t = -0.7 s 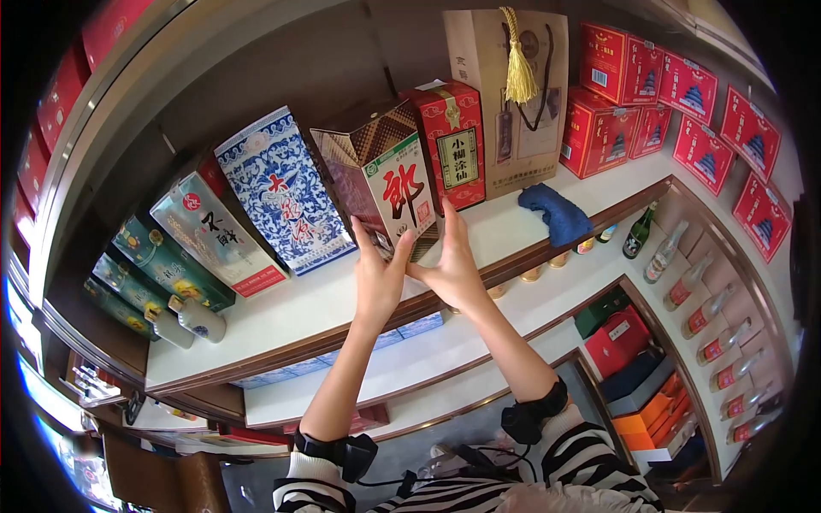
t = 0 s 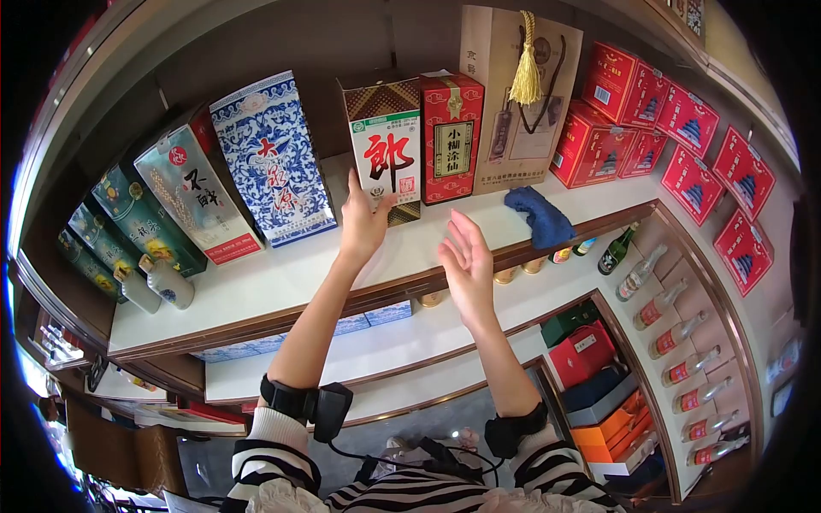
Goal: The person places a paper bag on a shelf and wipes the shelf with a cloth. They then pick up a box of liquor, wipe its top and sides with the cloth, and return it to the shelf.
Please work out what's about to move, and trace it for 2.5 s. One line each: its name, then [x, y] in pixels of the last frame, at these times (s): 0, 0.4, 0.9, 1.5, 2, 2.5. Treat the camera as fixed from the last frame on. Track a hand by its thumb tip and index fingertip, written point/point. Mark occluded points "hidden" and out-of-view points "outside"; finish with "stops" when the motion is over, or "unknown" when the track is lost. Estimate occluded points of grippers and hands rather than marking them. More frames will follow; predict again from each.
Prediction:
right hand: [440, 247]/[454, 212] [456, 250]/[465, 220] [479, 220]/[485, 193] [477, 226]/[482, 202] [481, 227]/[486, 204] [479, 233]/[481, 211]

